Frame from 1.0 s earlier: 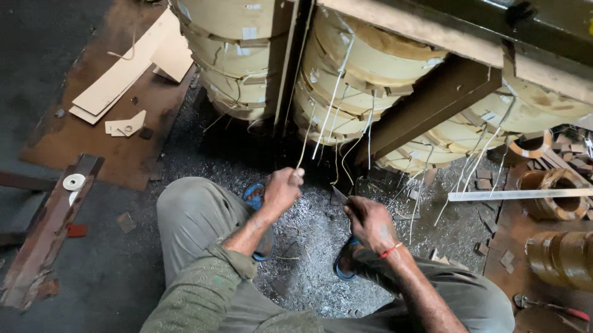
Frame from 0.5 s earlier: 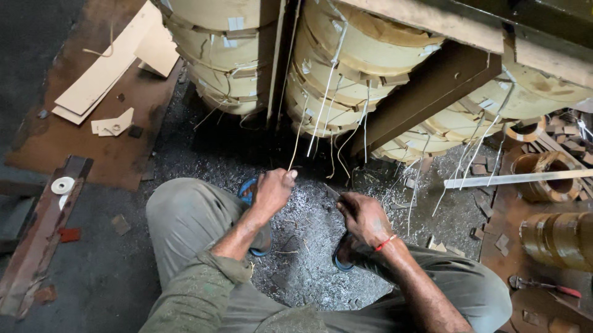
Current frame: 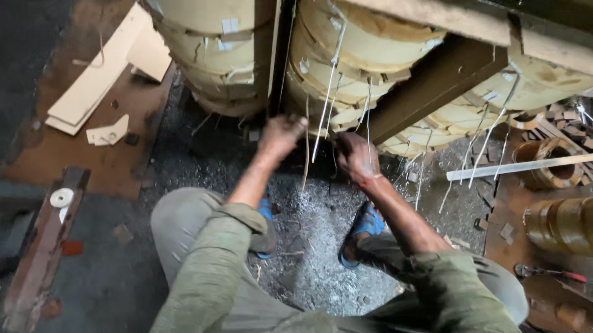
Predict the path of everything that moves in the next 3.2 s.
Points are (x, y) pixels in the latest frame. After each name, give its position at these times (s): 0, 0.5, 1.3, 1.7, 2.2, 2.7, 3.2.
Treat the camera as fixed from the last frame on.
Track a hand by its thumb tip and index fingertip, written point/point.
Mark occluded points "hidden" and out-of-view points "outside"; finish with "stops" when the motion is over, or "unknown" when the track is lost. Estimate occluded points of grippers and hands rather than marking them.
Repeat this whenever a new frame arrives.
small knife blade: (332, 138) hidden hidden hidden hidden hidden (322, 213)
tan paper-covered wire lead: (307, 155) (307, 155) (307, 155) (312, 138) (310, 161) (312, 166) (305, 173)
left hand: (305, 122)/(294, 127) (305, 123)/(304, 122) (307, 134)/(312, 129) (310, 141)/(318, 144) (307, 172)/(313, 173) (307, 185)/(313, 191) (295, 243)/(288, 242)
right hand: (341, 150)/(339, 138) (331, 125)/(324, 114) (327, 137)/(324, 133) (331, 153)/(328, 145) (322, 167)/(320, 158) (324, 182)/(323, 175) (345, 224)/(339, 216)

